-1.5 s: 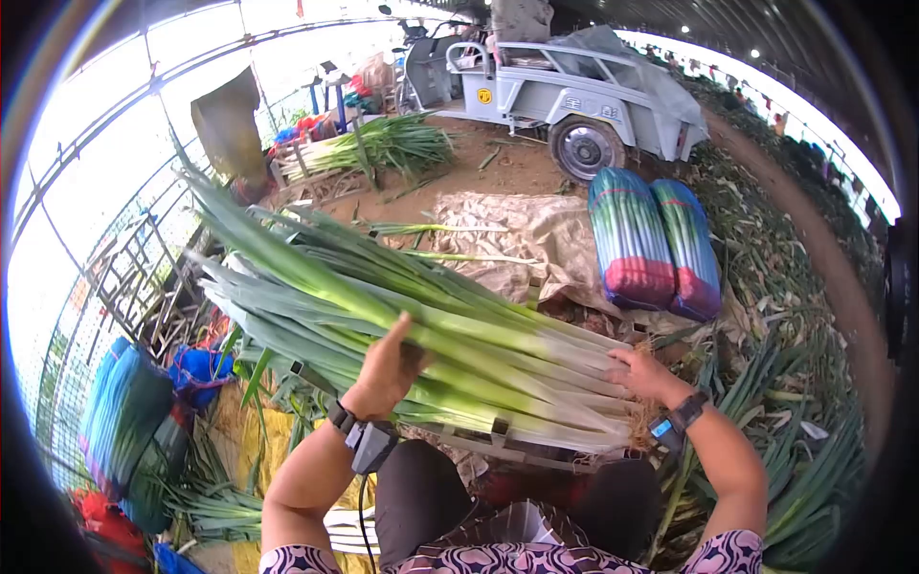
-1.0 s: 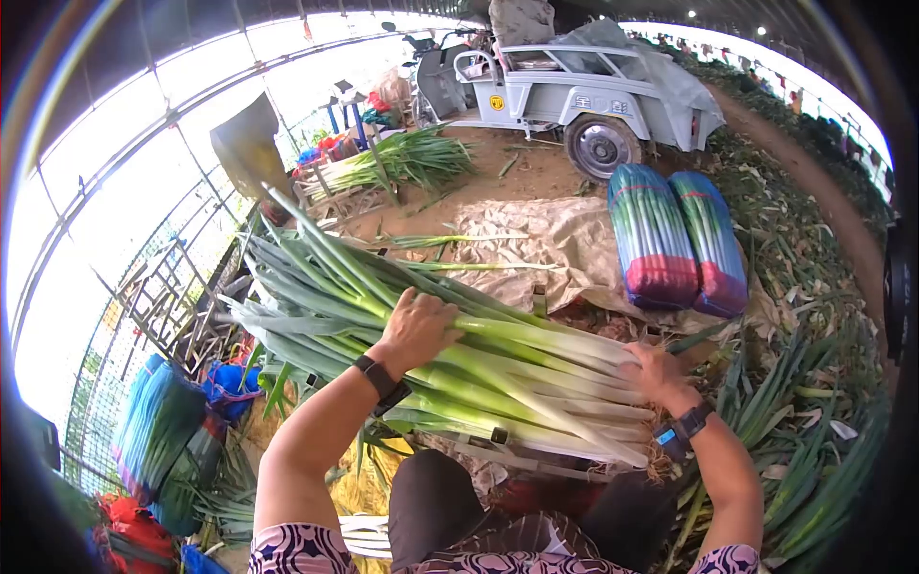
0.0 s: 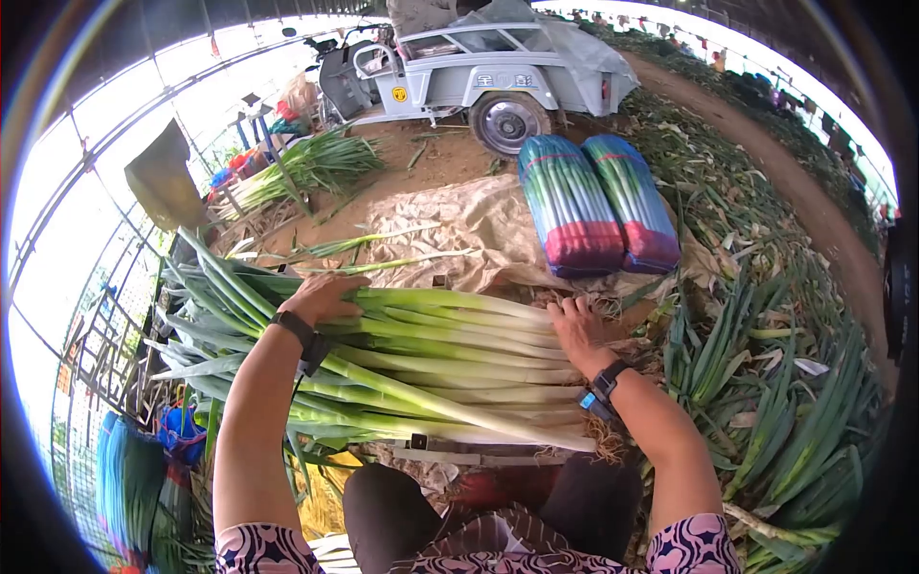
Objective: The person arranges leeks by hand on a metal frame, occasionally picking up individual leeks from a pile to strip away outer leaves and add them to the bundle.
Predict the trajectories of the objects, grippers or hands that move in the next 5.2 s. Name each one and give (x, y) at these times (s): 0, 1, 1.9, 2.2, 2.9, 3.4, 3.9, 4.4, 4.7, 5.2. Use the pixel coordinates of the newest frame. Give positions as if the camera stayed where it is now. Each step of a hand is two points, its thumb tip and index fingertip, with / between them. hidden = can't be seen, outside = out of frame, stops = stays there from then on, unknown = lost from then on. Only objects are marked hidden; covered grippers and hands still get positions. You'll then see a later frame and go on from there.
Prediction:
small bunch of leeks: (395, 301) (378, 303) (338, 300) (339, 299) (356, 299) (357, 298) (358, 295) (363, 300) (347, 298) (345, 298)
left hand: (358, 313)/(367, 280) (364, 313)/(373, 282) (288, 313)/(273, 287) (289, 303)/(273, 275) (297, 294)/(291, 286) (298, 291)/(287, 283) (303, 295)/(307, 266) (314, 296)/(313, 280) (304, 288)/(299, 273) (303, 295)/(298, 288)
right hand: (557, 320)/(553, 307) (563, 328)/(564, 323) (565, 329)/(566, 326) (567, 330)/(566, 325) (571, 335)/(566, 319) (422, 332)/(411, 316) (362, 316)/(380, 285) (367, 312)/(382, 292) stops

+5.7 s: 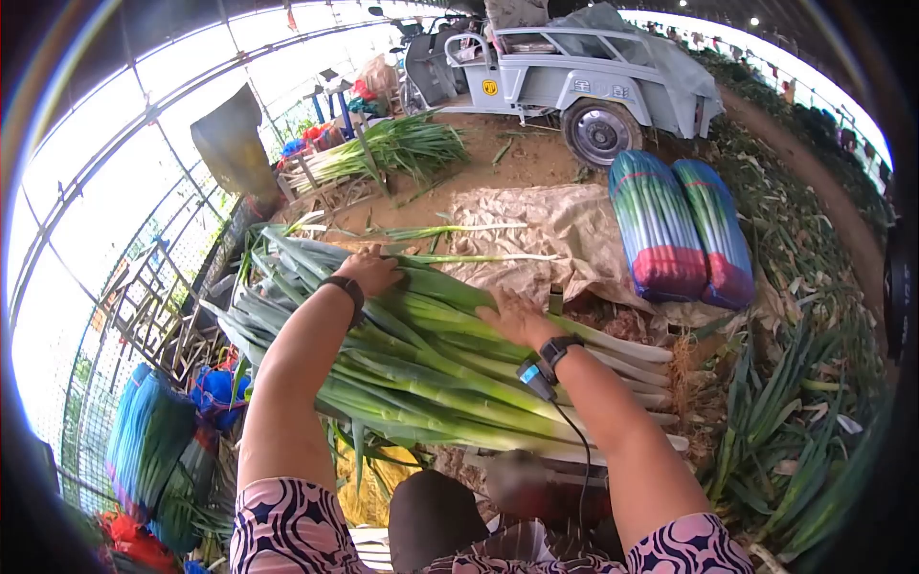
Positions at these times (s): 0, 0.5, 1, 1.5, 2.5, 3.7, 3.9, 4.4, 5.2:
small bunch of leeks: (452, 293) (492, 303) hidden hidden hidden hidden hidden hidden hidden
long green and white leek: (462, 376) (472, 377) (495, 333) (507, 318) (510, 320) hidden hidden hidden hidden
handful of peeled leeks: hidden hidden hidden hidden hidden (310, 538) (307, 535) (281, 526) (313, 528)
left hand: (397, 282)/(396, 267) (435, 360)/(446, 328) (425, 336)/(448, 307) (462, 316)/(473, 295) (467, 316)/(482, 299) (346, 525)/(346, 543) (344, 525)/(343, 546) (324, 521)/(330, 521) (205, 531)/(205, 500)
right hand: (477, 311)/(491, 286) (605, 440)/(601, 414) (621, 384)/(625, 362) (623, 363)/(619, 344) (662, 374)/(659, 362) (691, 362)/(681, 340) (692, 366)/(683, 341) (367, 534)/(355, 500) (504, 527)/(483, 507)

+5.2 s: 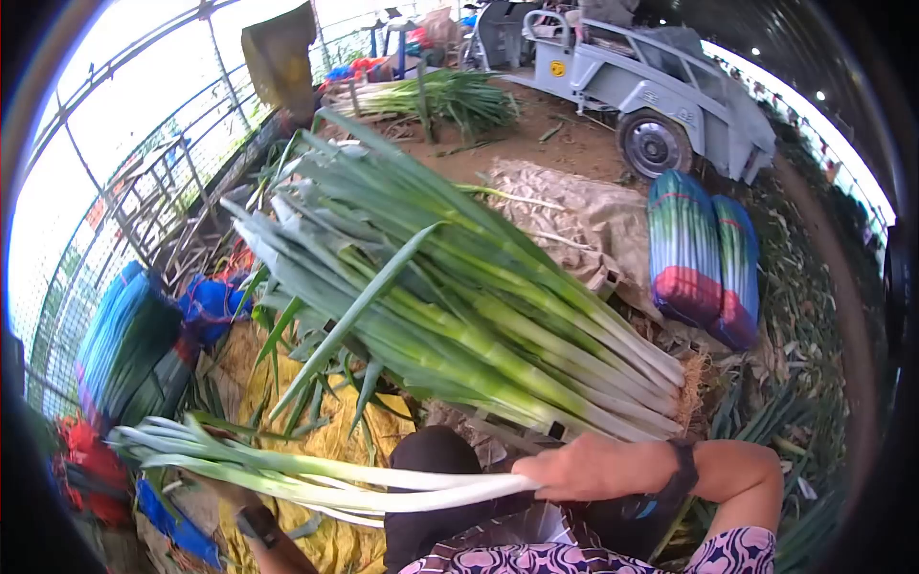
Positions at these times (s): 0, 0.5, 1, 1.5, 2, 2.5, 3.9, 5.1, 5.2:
handful of peeled leeks: (316, 476) (502, 276) (562, 336) (550, 343) (536, 342) (543, 319) (541, 324) (543, 345) (542, 343)
left hand: (181, 463)/(185, 426) (361, 196)/(391, 202) (506, 342)/(528, 321) (476, 323)/(494, 310) (485, 331)/(501, 315) (495, 292)/(513, 287) (487, 316)/(527, 273) (510, 331)/(515, 320) (511, 329)/(515, 320)
right hand: (540, 499)/(522, 475) (663, 389)/(663, 366) (665, 409)/(671, 393) (650, 434)/(647, 416) (660, 431)/(659, 424) (655, 400)/(658, 386) (670, 413)/(669, 393) (666, 432)/(666, 420) (667, 431)/(666, 419)

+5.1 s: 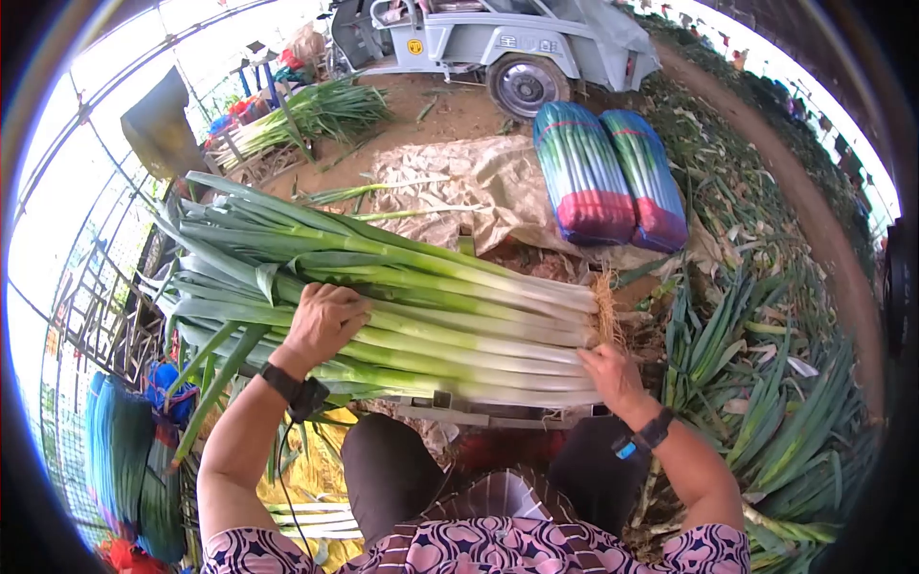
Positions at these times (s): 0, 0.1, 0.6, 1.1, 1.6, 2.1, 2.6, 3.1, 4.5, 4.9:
left hand: (364, 319)/(368, 307) (365, 317)/(370, 307) (370, 315)/(372, 307) (367, 315)/(371, 305) (372, 312)/(375, 302) (307, 387)/(304, 360) (328, 485)/(324, 473) (278, 250)/(272, 247) (350, 329)/(346, 302) (364, 331)/(362, 308)
right hand: (587, 365)/(582, 353) (587, 364)/(581, 352) (446, 284)/(445, 263) (410, 256)/(413, 240) (412, 265)/(411, 247) (439, 310)/(424, 273) (372, 278)/(353, 259) (304, 252)/(306, 255) (261, 256)/(274, 253) (275, 244)/(278, 235)

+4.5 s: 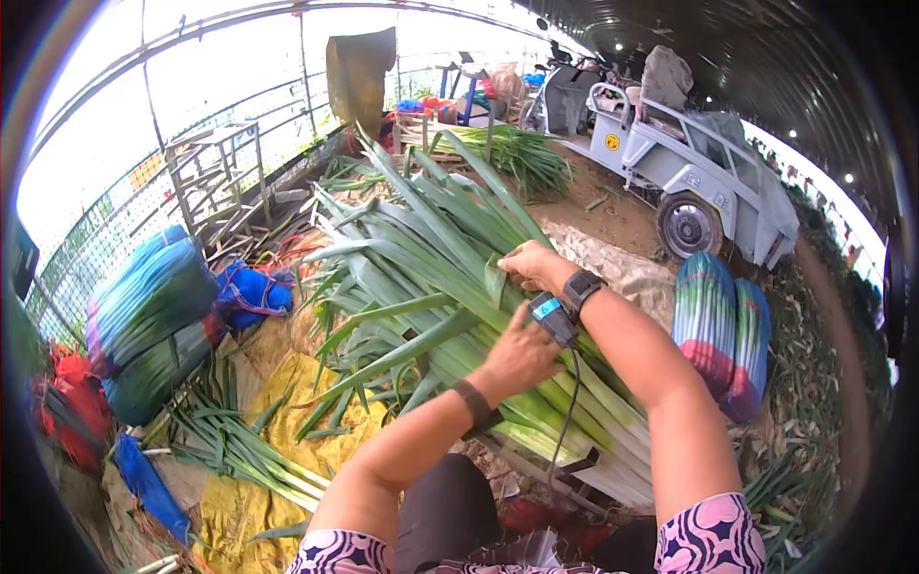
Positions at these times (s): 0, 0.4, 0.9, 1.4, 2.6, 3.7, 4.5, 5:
long green and white leek: hidden (543, 249) (543, 249) (600, 297) outside (614, 333) (614, 342) (618, 345)
left hand: (552, 367)/(559, 344) (561, 374)/(572, 356) (561, 380)/(573, 358) (564, 377)/(572, 354) (560, 376)/(565, 349) (592, 331)/(609, 312) (585, 331)/(595, 321) (588, 334)/(600, 326)
right hand: (495, 261)/(502, 265) (517, 261)/(518, 254) (599, 356)/(619, 335) (660, 364)/(672, 360) unknown

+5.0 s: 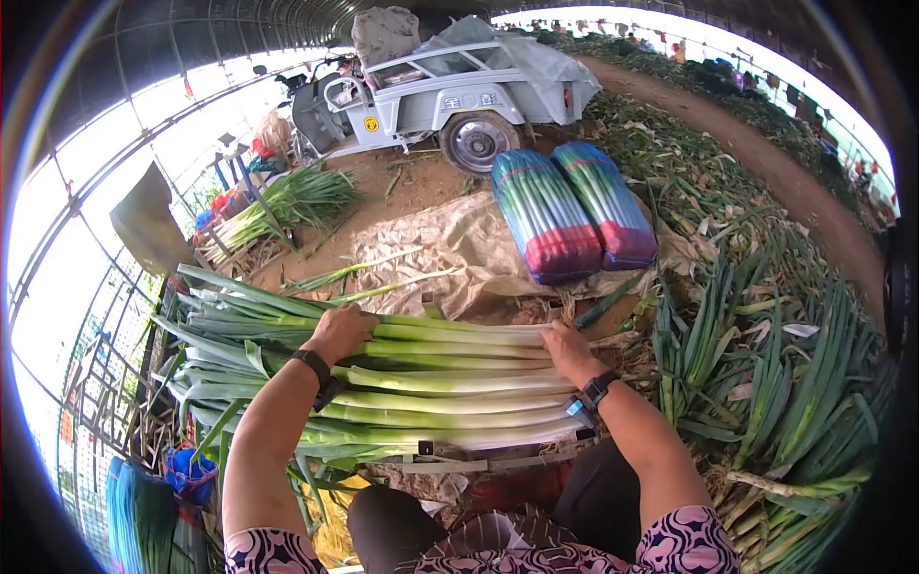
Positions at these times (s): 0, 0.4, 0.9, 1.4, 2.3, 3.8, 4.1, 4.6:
left hand: (369, 339)/(377, 323) (361, 324)/(366, 304) (371, 323)/(375, 305) (371, 326)/(376, 309) (362, 342)/(371, 324) (363, 338)/(378, 321) stops
right hand: (547, 343)/(544, 340) (548, 333)/(545, 327) (548, 326)/(544, 322) (550, 325)/(548, 323) (552, 344)/(549, 340) (558, 334)/(553, 321) (557, 332)/(553, 323) (559, 330)/(558, 327)

